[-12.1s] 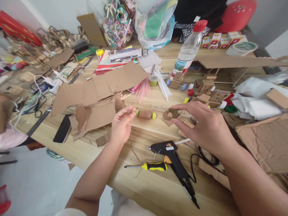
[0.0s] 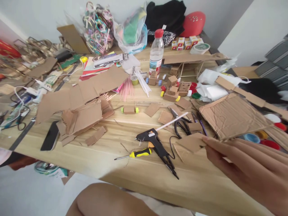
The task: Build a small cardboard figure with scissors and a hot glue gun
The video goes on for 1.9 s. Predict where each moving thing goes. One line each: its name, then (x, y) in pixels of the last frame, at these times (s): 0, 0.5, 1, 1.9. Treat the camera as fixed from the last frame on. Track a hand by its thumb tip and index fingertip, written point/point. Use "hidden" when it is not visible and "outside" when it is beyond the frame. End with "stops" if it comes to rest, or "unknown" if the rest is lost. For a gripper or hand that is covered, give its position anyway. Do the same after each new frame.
long flat cardboard strip: (193, 143) (165, 125) (166, 122) (104, 157)
black hot glue gun: (154, 140) (154, 140) (154, 141) (169, 127)
right hand: (210, 149)/(200, 151) (171, 130)/(169, 135) (169, 128)/(164, 126) (171, 139)/(170, 133)

